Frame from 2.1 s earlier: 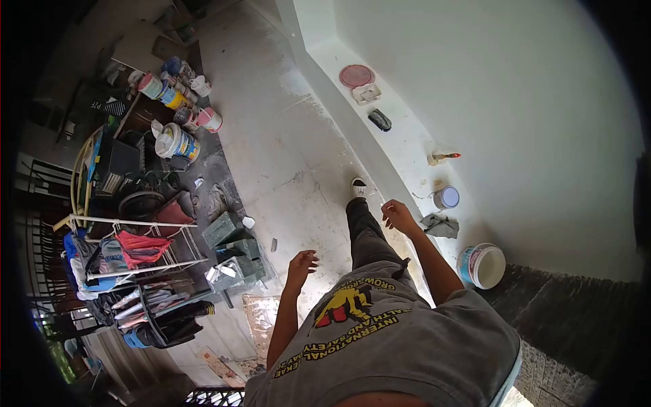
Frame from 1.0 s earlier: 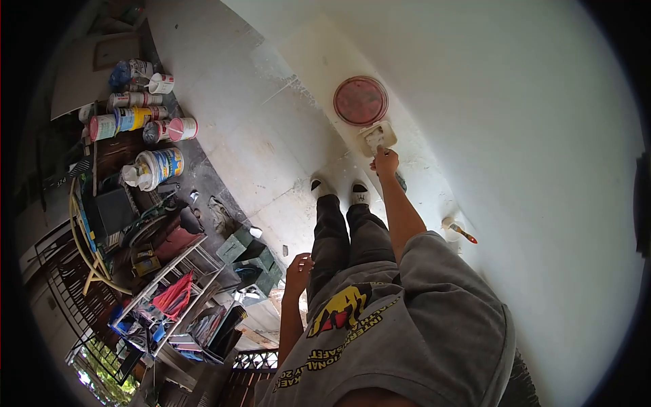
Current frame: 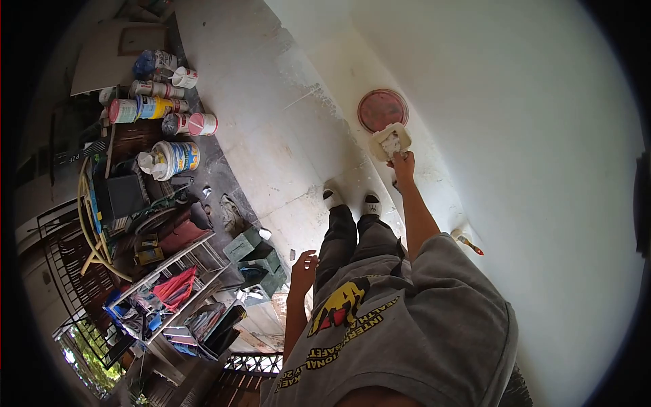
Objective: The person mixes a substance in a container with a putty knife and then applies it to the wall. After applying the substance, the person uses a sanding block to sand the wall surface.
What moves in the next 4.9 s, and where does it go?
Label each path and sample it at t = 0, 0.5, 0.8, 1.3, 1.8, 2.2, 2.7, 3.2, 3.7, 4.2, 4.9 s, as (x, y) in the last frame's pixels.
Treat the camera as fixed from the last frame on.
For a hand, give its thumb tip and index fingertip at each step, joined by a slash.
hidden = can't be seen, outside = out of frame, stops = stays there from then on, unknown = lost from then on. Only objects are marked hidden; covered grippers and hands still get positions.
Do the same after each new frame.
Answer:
cream rectangular plastic container: (390, 141) (215, 294) (134, 316) (106, 290) (84, 203) (70, 146) (81, 91) (78, 65) (85, 44) (99, 12) hidden
metal putty knife: (394, 148) (284, 230) (208, 247) (155, 245) (133, 184) (123, 128) (124, 88) (117, 51) (118, 39) (128, 14) outside
left hand: (315, 257)/(315, 251) (259, 222)/(278, 209) (189, 251)/(198, 228) (153, 243)/(157, 217) (137, 186)/(147, 159) (123, 150)/(132, 126) (127, 97)/(137, 79) (114, 65)/(128, 50) (115, 53)/(126, 38) (117, 30)/(130, 17) (130, 7)/outside
right hand: (393, 151)/(397, 152) (290, 228)/(292, 221) (206, 245)/(217, 239) (152, 253)/(157, 246) (129, 189)/(131, 183) (121, 128)/(124, 124) (120, 88)/(124, 84) (114, 54)/(117, 50) (115, 39)/(119, 36) (126, 12)/(130, 11) outside

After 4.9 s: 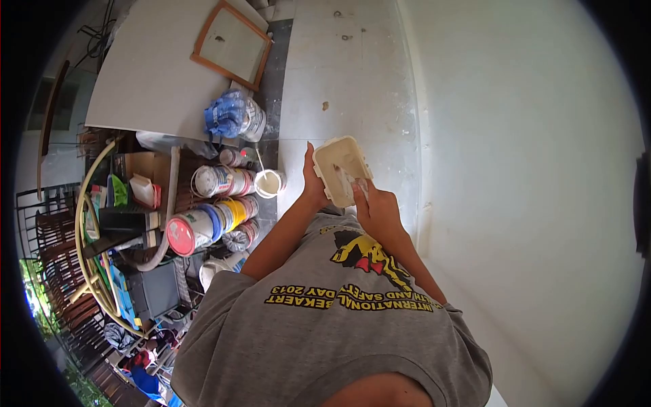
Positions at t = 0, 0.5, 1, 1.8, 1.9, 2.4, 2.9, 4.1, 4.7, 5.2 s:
cream rectangular plastic container: (343, 171) (326, 95) (327, 61) outside outside outside outside outside outside outside
metal putty knife: (350, 182) (325, 98) (321, 56) outside outside outside outside outside outside outside
left hand: (308, 143)/(347, 143) (296, 71)/(335, 73) (298, 41)/(333, 46) outside outside outside outside outside outside outside
right hand: (354, 189)/(359, 181) (326, 103)/(332, 101) (325, 59)/(330, 60) outside outside outside outside outside outside outside

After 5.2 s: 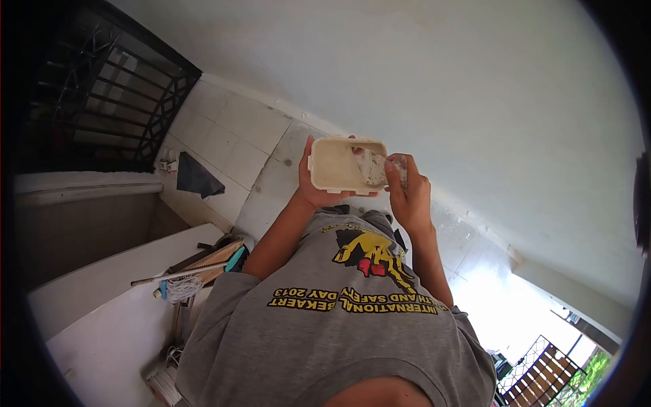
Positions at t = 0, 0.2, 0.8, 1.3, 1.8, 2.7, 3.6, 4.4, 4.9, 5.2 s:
cream rectangular plastic container: (348, 166) (348, 159) (366, 151) (369, 154) (368, 157) (375, 159) (380, 160) (377, 159) (377, 150) (375, 143)
metal putty knife: (377, 167) (370, 160) (399, 148) (408, 153) (409, 163) (403, 166) (396, 162) (410, 169) (405, 162) (396, 161)
left hand: (309, 138)/(358, 134) (309, 140)/(350, 131) (329, 135)/(362, 127) (333, 131)/(370, 128) (337, 131)/(374, 133) (351, 130)/(384, 137) (354, 131)/(389, 138) (352, 134)/(382, 138) (352, 134)/(379, 127) (349, 132)/(371, 120)
right hand: (391, 166)/(390, 164) (383, 166)/(385, 155) (404, 158)/(407, 154) (417, 159)/(420, 168) (421, 162)/(416, 178) (416, 165)/(414, 179) (406, 170)/(410, 167) (417, 169)/(413, 181) (413, 161)/(404, 174) (404, 159)/(394, 172)

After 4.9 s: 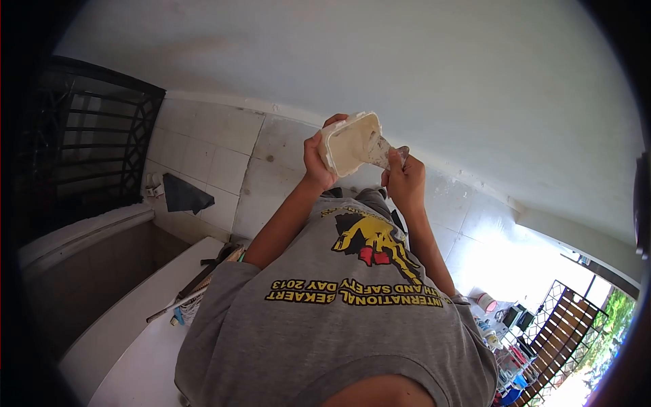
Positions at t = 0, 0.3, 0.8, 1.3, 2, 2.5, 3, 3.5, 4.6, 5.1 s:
cream rectangular plastic container: (350, 143) (346, 135) (344, 132) (349, 139) (350, 137) (352, 138) (351, 140) (349, 147) (358, 139) (359, 134)
metal putty knife: (384, 152) (374, 152) (368, 142) (356, 145) (389, 132) (385, 134) (363, 131) (359, 136) (349, 143) (367, 143)
left hand: (317, 132)/(347, 116) (313, 129)/(337, 109) (303, 119)/(341, 105) (310, 117)/(353, 113) (314, 117)/(350, 110) (320, 112)/(357, 113) (333, 111)/(367, 119) (332, 116)/(366, 128) (326, 110)/(365, 116) (321, 116)/(357, 106)
right hand: (393, 149)/(385, 165) (382, 148)/(373, 164) (376, 145)/(373, 154) (365, 147)/(370, 156) (398, 128)/(396, 142) (388, 131)/(395, 143) (370, 135)/(377, 135) (369, 145)/(373, 143) (372, 156)/(370, 150) (376, 144)/(380, 153)

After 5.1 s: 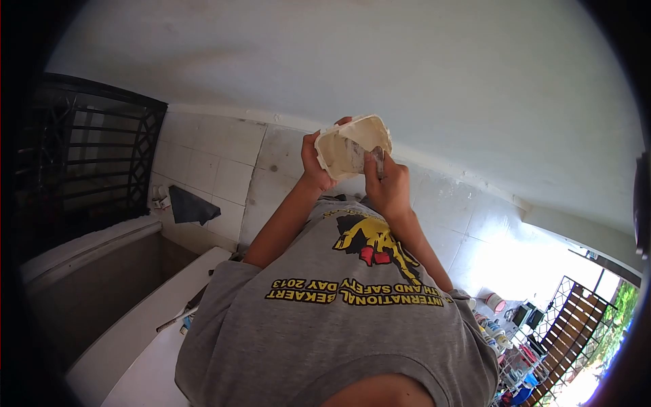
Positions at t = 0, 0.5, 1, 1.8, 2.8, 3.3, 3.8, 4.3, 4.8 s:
cream rectangular plastic container: (353, 147) (352, 148) (350, 152) (345, 146) (352, 147) (352, 143) (348, 135) (343, 132) (331, 141)
metal putty knife: (360, 157) (347, 157) (338, 159) (342, 157) (363, 174) (372, 149) (370, 157) (381, 158) (386, 140)
left hand: (315, 131)/(350, 118) (314, 134)/(349, 124) (314, 137)/(348, 128) (314, 129)/(348, 122) (326, 127)/(356, 125) (321, 124)/(355, 117) (316, 131)/(340, 113) (311, 133)/(332, 107) (298, 134)/(326, 114)
right hand: (369, 158)/(374, 165) (356, 162)/(364, 169) (346, 167)/(354, 173) (363, 172)/(359, 159) (387, 189)/(376, 176) (396, 160)/(393, 152) (382, 165)/(383, 156) (395, 165)/(395, 160) (402, 150)/(401, 139)

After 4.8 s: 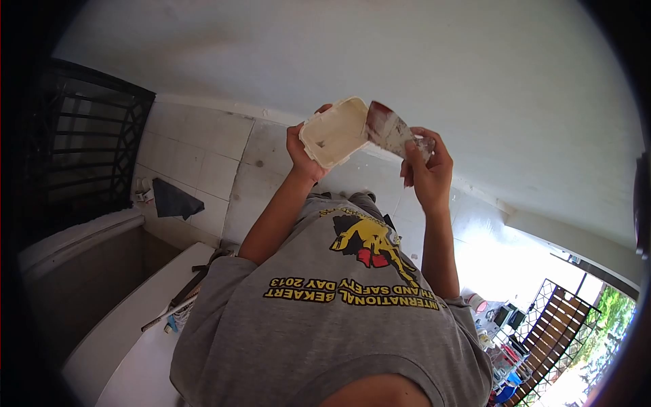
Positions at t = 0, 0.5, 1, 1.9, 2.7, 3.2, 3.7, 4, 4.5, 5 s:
cream rectangular plastic container: (335, 132) (346, 137) (353, 140) (357, 134) (305, 138) (279, 149) (370, 163) (463, 234) (484, 333) (504, 315)
metal putty knife: (395, 133) (371, 146) (367, 151) (366, 148) (303, 164) (269, 167) (368, 180) (471, 249) (490, 341) (514, 320)
left hand: (301, 123)/(331, 105) (311, 117)/(344, 108) (324, 119)/(352, 114) (319, 120)/(352, 108) (269, 132)/(295, 115) (242, 148)/(265, 126) (341, 141)/(374, 137) (465, 205)/(478, 216) (498, 316)/(496, 327) (518, 299)/(510, 311)
right hand: (411, 143)/(409, 133) (397, 158)/(391, 144) (384, 158)/(380, 148) (379, 157)/(382, 146) (319, 174)/(312, 161) (285, 171)/(291, 164) (375, 204)/(382, 196) (462, 266)/(465, 266) (485, 348)/(482, 348) (511, 326)/(507, 327)

